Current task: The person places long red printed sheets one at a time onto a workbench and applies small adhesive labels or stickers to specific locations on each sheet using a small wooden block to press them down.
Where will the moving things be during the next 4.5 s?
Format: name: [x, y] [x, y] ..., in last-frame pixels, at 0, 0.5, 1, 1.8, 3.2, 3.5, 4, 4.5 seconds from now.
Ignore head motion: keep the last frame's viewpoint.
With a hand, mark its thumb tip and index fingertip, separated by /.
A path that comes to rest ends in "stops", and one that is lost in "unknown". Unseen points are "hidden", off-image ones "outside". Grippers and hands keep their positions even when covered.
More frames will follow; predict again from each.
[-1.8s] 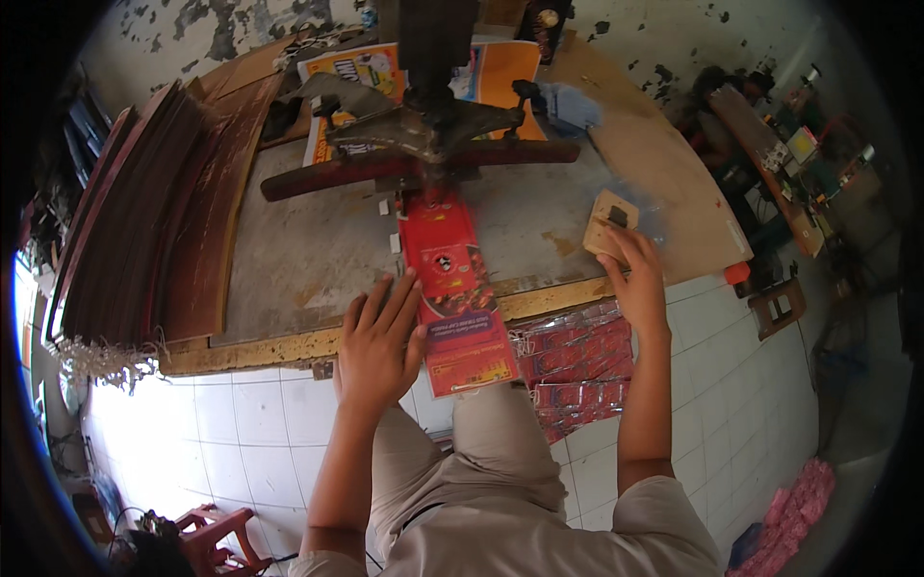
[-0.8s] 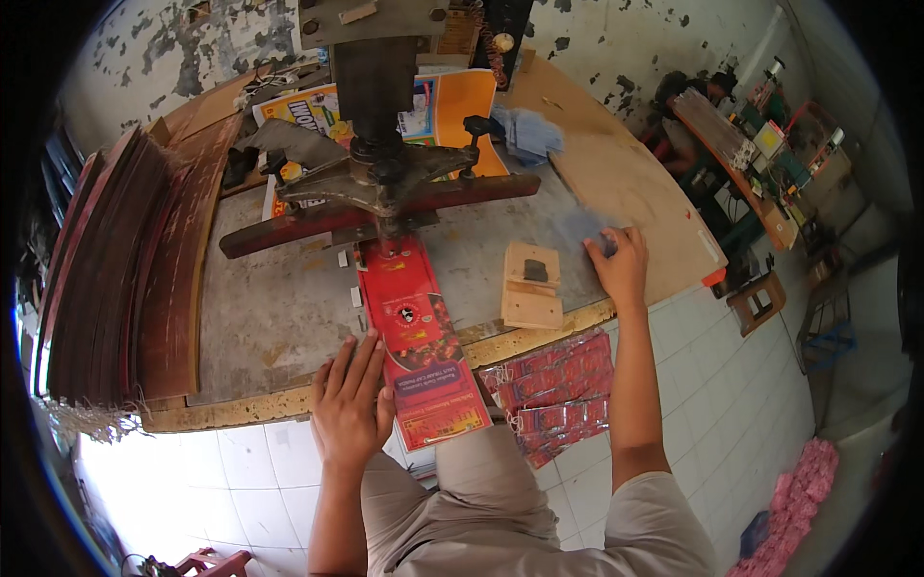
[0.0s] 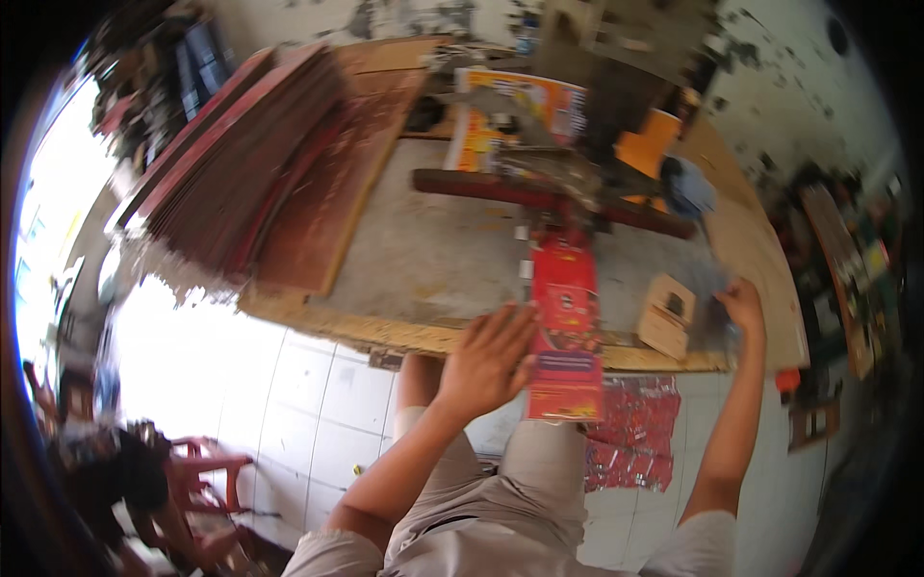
small clear plastic label: hidden hidden hidden [703, 302] [709, 287] [675, 303] stops
right hand: [720, 297]/[733, 300] [755, 277]/[756, 271] [719, 294]/[724, 285] [698, 300]/[700, 291] [697, 300]/[705, 289] [666, 322]/[679, 290] stops

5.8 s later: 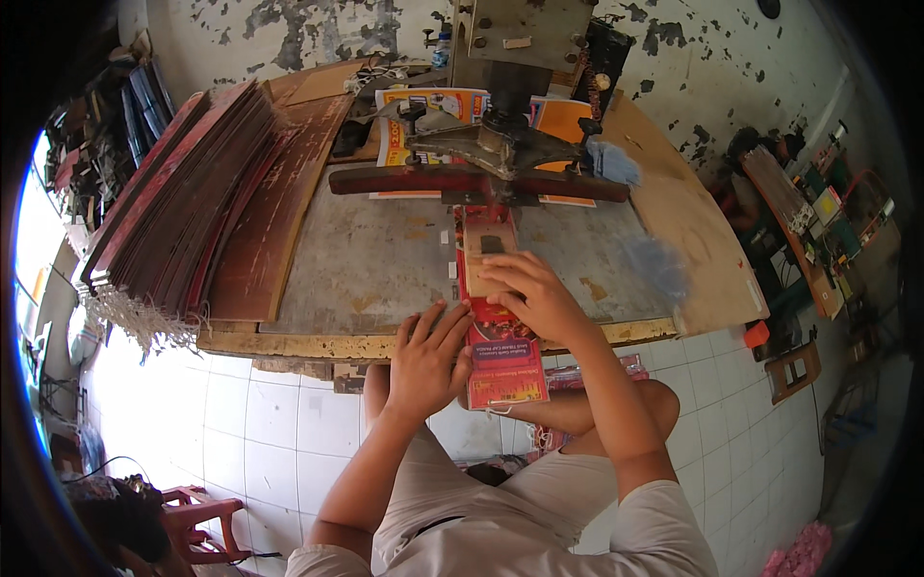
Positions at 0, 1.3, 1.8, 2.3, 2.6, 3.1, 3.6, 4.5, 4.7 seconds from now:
small wooden block: [489, 257] [488, 260] [530, 323] [705, 274] stops
left hand: [464, 351]/[468, 316] [467, 359]/[467, 325] [446, 378]/[447, 346] [448, 378]/[445, 348] [442, 381]/[440, 352] [446, 382]/[441, 354] [419, 358]/[424, 337] [442, 182]/[446, 167] [449, 176]/[451, 162]
right hand: [494, 304]/[485, 278] [492, 286]/[503, 258] [551, 364]/[554, 336] [702, 285]/[711, 275] [698, 287]/[707, 278] [658, 320]/[668, 303] [502, 420]/[512, 367] [507, 419]/[511, 367] [514, 418]/[516, 367]

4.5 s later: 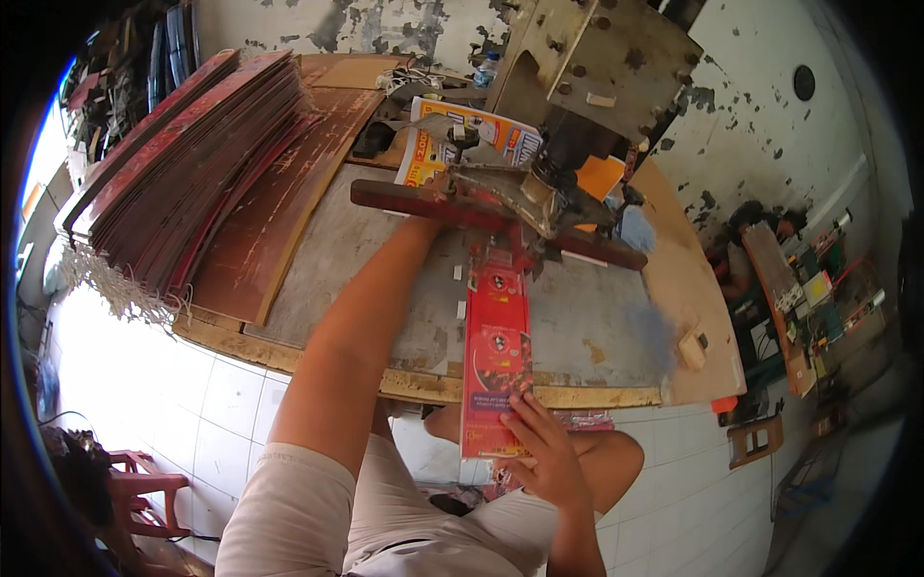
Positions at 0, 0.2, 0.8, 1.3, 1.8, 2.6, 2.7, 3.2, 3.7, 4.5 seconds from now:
long red printed sheet: [498, 355] [502, 354] [502, 318] [505, 308] [501, 310] [499, 310] [500, 310] [499, 312] [499, 310] [504, 320]
left hand: [461, 204]/[467, 190] [469, 200]/[474, 185] [472, 192]/[476, 177] [428, 241]/[429, 223] [467, 377]/[471, 337] [467, 378]/[469, 341] [468, 377]/[470, 341] [470, 379]/[472, 343] [469, 377]/[471, 342] [460, 380]/[472, 344]
right hand: [491, 464]/[504, 415] [498, 465]/[510, 415] [501, 408]/[511, 361] [494, 384]/[510, 339] [495, 380]/[510, 337] [494, 382]/[508, 336] [495, 383]/[509, 336] [496, 382]/[511, 337] [494, 382]/[511, 337] [582, 368]/[592, 341]

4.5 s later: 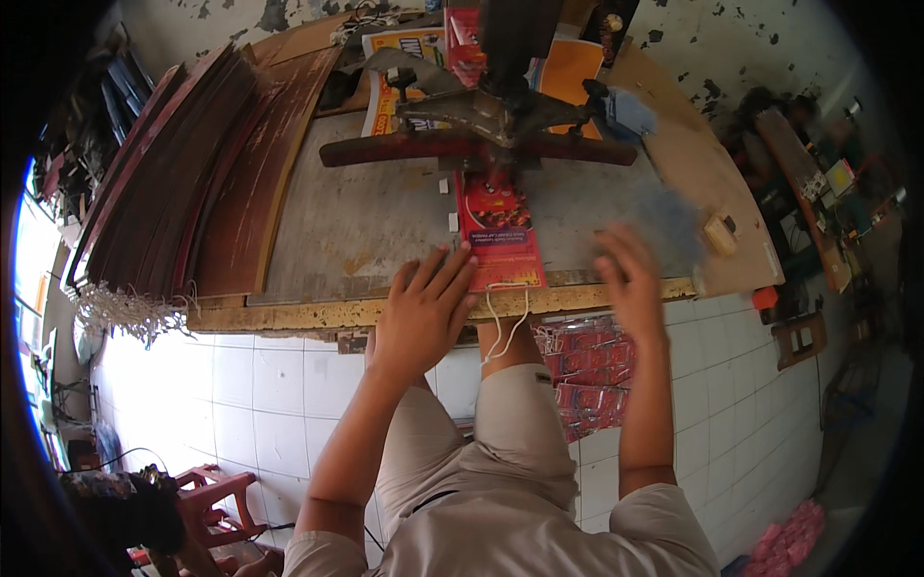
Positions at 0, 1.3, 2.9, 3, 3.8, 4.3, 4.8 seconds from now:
small clear plastic label: hidden hidden [685, 213] [692, 213] [634, 224] stops
left hand: [469, 300]/[473, 259] [460, 328]/[465, 297] [468, 329]/[475, 300] [470, 329]/[478, 300] [462, 329]/[467, 301] stops
right hand: [601, 265]/[607, 235] [667, 241]/[673, 229] [715, 193]/[713, 192] [725, 197]/[723, 197] [644, 210]/[632, 190] [641, 219]/[629, 193] [639, 223]/[630, 196]

